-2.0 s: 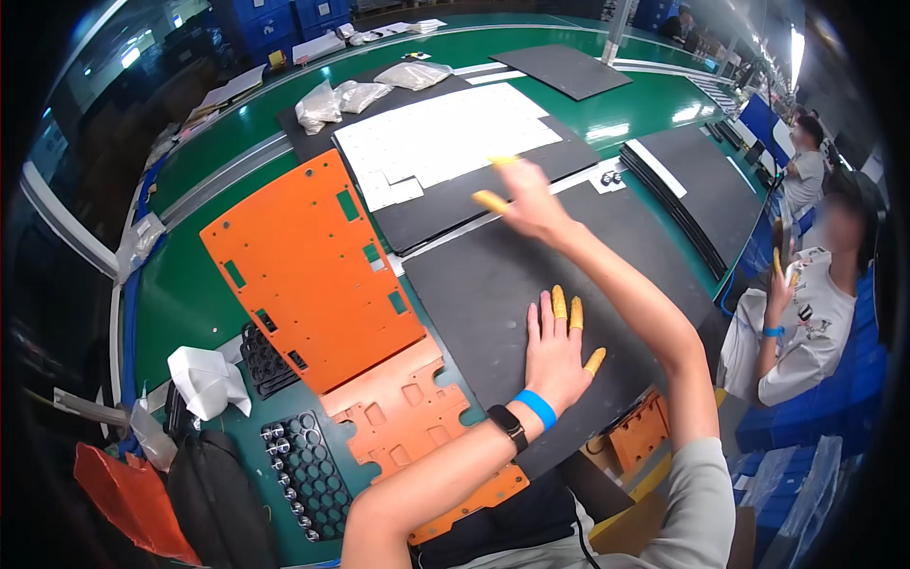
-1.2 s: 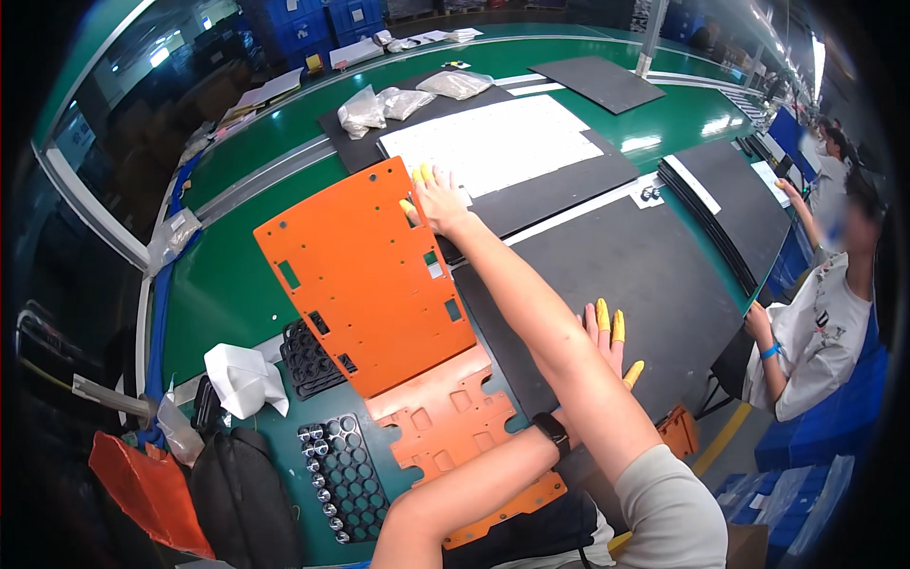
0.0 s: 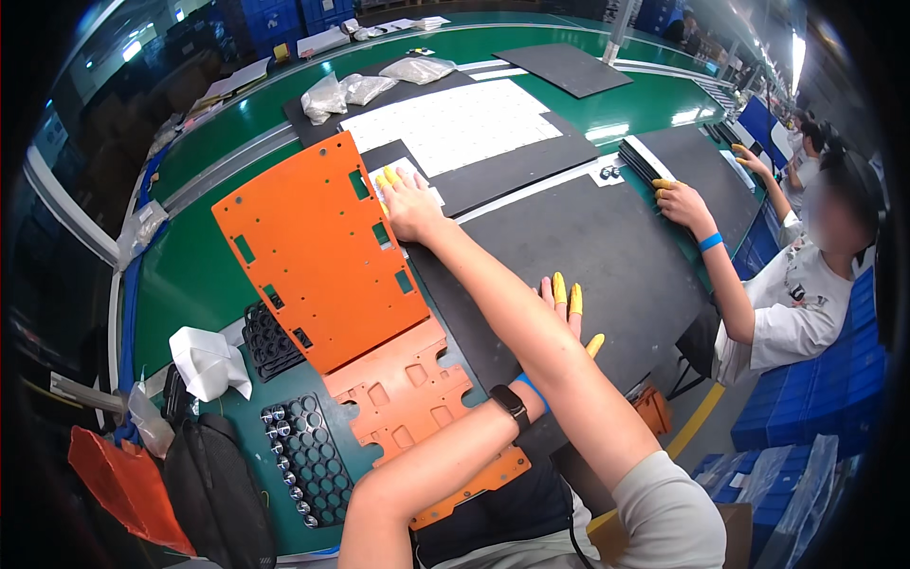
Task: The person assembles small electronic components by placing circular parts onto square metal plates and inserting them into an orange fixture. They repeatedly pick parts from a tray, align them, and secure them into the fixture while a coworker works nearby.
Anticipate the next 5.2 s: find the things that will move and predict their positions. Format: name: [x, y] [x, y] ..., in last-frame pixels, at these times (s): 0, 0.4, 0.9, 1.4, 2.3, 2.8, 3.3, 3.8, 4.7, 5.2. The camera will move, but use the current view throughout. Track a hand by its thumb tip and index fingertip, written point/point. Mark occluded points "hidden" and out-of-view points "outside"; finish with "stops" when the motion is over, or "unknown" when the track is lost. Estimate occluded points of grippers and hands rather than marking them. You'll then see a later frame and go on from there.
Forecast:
stack of square metal plates: [402, 184] [402, 181] [399, 166] [398, 163] [418, 180] [427, 215] [455, 254] [455, 243] [490, 274] [461, 294]
right hand: [377, 206]/[383, 181] [380, 205]/[384, 181] [372, 186]/[375, 165] [375, 176]/[386, 149] [387, 197]/[414, 166] [417, 229]/[426, 193] [487, 287]/[469, 245] [454, 258]/[454, 238] [512, 251]/[497, 215] [491, 269]/[502, 233]

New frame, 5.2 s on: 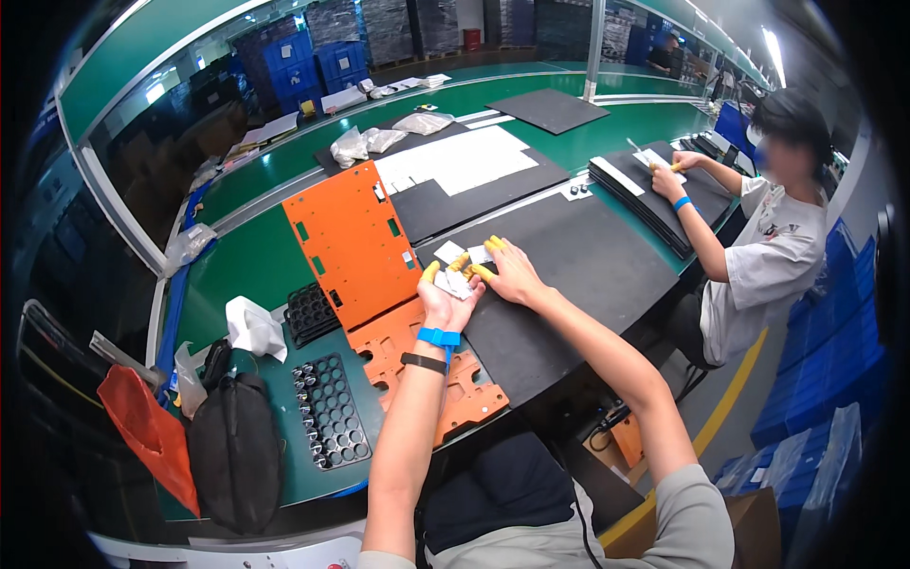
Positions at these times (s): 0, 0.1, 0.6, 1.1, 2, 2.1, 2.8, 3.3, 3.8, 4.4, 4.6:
right hand: [479, 269]/[487, 242] [477, 273]/[482, 246] [492, 282]/[498, 271] [496, 272]/[488, 252] [467, 266]/[457, 245] [466, 272]/[454, 253] [478, 244]/[477, 226] [461, 295]/[456, 272] [541, 401]/[531, 330] [525, 397]/[525, 328] [528, 394]/[526, 327]

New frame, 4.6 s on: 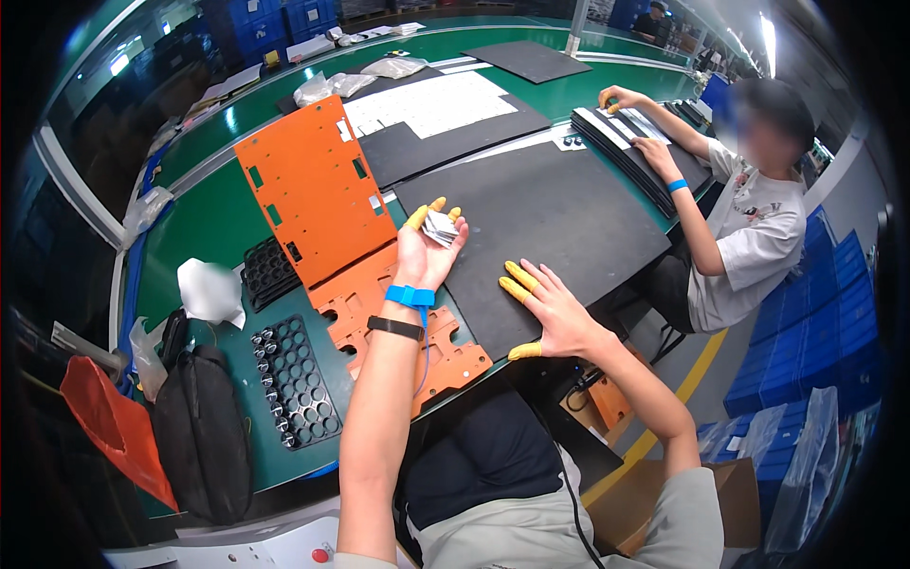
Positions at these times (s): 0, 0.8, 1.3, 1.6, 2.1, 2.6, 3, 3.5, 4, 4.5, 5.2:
stack of square metal plates: [441, 228] [470, 239] [471, 242] [472, 242] [474, 242] [474, 235] [468, 230] [460, 234] [453, 236] [457, 247] [460, 247]
small round black component: hidden hidden hidden hidden hidden [266, 333] hidden hidden hidden [503, 226] [493, 238]
left hand: [421, 205]/[443, 198] [463, 214]/[487, 214] [465, 214]/[488, 217] [464, 214]/[488, 219] [466, 215]/[489, 216] [469, 206]/[481, 208] [452, 203]/[470, 205] [444, 202]/[469, 206] [442, 205]/[463, 207] [460, 220]/[473, 210] [469, 223]/[477, 213]
right hand: [511, 355]/[509, 280] [479, 251]/[480, 213] [473, 251]/[474, 215] [479, 250]/[477, 214] [477, 249]/[477, 213] [296, 343]/[296, 330] [284, 348]/[286, 336] [272, 355]/[271, 348] [274, 364]/[278, 348] [502, 240]/[503, 227] [500, 252]/[499, 232]

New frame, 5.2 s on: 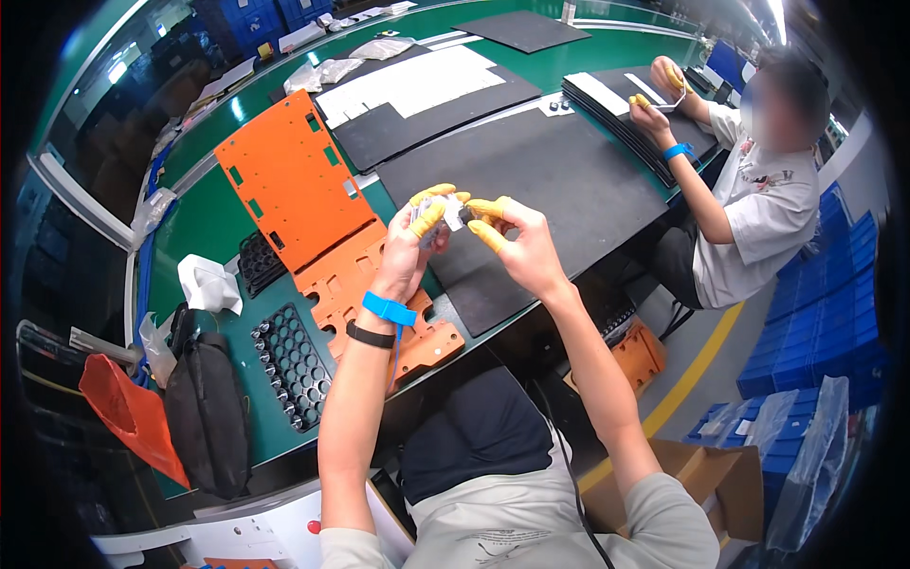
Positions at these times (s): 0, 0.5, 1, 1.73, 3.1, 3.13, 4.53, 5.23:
stack of square metal plates: [432, 225] [435, 231] [438, 227] [438, 226] hidden hidden [342, 444] [338, 423]
square metal plate: [454, 212] [457, 219] [460, 222] [459, 219] [402, 242] [399, 243] [378, 254] [378, 254]
small round black component: [266, 327] [266, 327] [266, 327] [266, 327] [266, 327] [266, 327] [273, 322] [271, 348]
left hand: [438, 201]/[450, 190] [441, 207]/[460, 198] [448, 209]/[464, 200] [447, 203]/[464, 200] [525, 256]/[524, 227] [527, 256]/[524, 226] [313, 429]/[335, 407] [304, 419]/[326, 382]
right hand: [473, 228]/[472, 208] [477, 238]/[472, 213] [483, 235]/[477, 213] [478, 235]/[475, 212] [410, 233]/[429, 240] [407, 234]/[429, 243] [277, 324]/[278, 308] [288, 356]/[279, 338]

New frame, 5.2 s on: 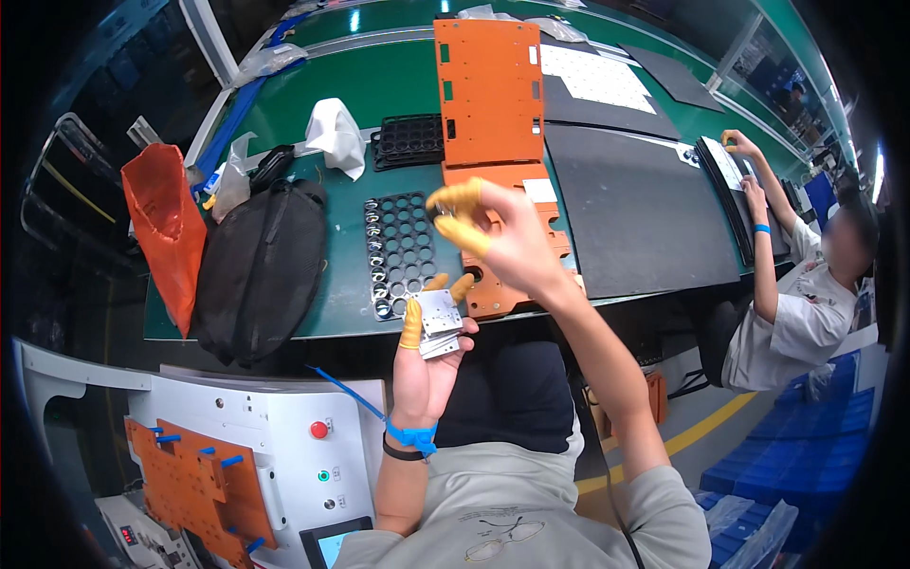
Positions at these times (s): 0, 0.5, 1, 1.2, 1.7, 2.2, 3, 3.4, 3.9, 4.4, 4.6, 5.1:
stack of square metal plates: [437, 323] [457, 318] [479, 332] [483, 334] [490, 325] [507, 303] [496, 296] [497, 298] [489, 305] [363, 366] [350, 364] [388, 357]
square metal plate: hidden [465, 301] [503, 308] [508, 312] [516, 310] [532, 289] [556, 223] stops
square metal plate: hidden hidden hidden hidden hidden hidden hidden hidden hidden [356, 353] [346, 350] [401, 336]
small round black component: [437, 212] [481, 294] [516, 302] [518, 308] [528, 308] [544, 289] hidden hidden hidden hidden hidden hidden
small round black component: [382, 309] [382, 309] [382, 309] [382, 309] [382, 309] [382, 309] [382, 309] [382, 309] [382, 309] [382, 309] [381, 304] [445, 298]
left hand: [406, 304]/[439, 279] [446, 300]/[459, 273] [520, 330]/[482, 288] [531, 338]/[493, 293] [526, 329]/[498, 287] [516, 285]/[518, 261] [487, 275]/[505, 261] [487, 278]/[506, 266] [469, 291]/[494, 270] [322, 356]/[355, 316] [317, 357]/[335, 317] [362, 345]/[387, 303]
right hand: [441, 230]/[435, 209] [492, 310]/[475, 278] [519, 327]/[517, 284] [524, 332]/[520, 292] [532, 324]/[529, 291] [537, 311]/[553, 272] [568, 221]/[569, 234] [558, 226]/[563, 244] [566, 219]/[572, 225] [394, 314]/[411, 298] [379, 315]/[400, 299] [446, 316]/[454, 293]

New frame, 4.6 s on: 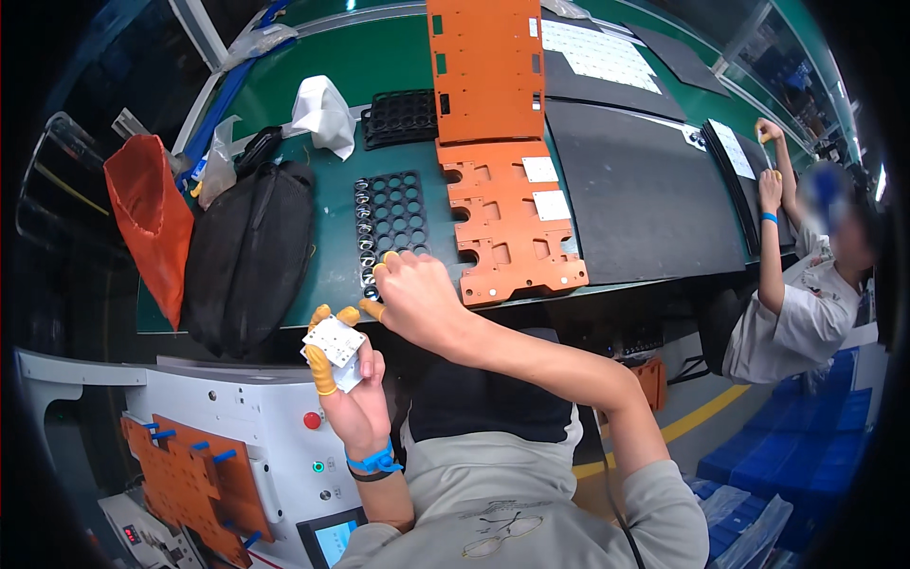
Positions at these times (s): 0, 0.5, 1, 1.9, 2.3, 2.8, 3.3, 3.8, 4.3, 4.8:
stack of square metal plates: [338, 357] [377, 350] [436, 358] [479, 346] [502, 333] [493, 303] [484, 297] [446, 317] [351, 350] [356, 338]
square metal plate: [334, 341] [392, 326] [460, 327] [498, 325] [522, 312] [578, 245] [556, 250] [558, 245] stops
small round black component: [371, 292] [436, 288] [485, 327] [513, 328] [539, 314] hidden hidden hidden hidden hidden
small round black component: [368, 277] [368, 277] [368, 277] [368, 277] [368, 277] [368, 277] [368, 277] [368, 277] [368, 277] [401, 265]
left hand: [304, 351]/[323, 307] [349, 339]/[376, 291] [462, 359]/[430, 282] [527, 357]/[480, 290] [548, 338]/[501, 276] [512, 279]/[502, 247] [501, 277]/[506, 256] [426, 294]/[461, 277] [315, 340]/[351, 301] [311, 329]/[350, 285]
right hand: [370, 302]/[392, 285] [437, 306]/[445, 282] [491, 347]/[477, 307] [524, 348]/[515, 313] [545, 343]/[548, 305] [588, 252]/[596, 245] [571, 250]/[577, 269] [567, 236]/[589, 243] [373, 289]/[390, 274] [387, 271]/[408, 257]

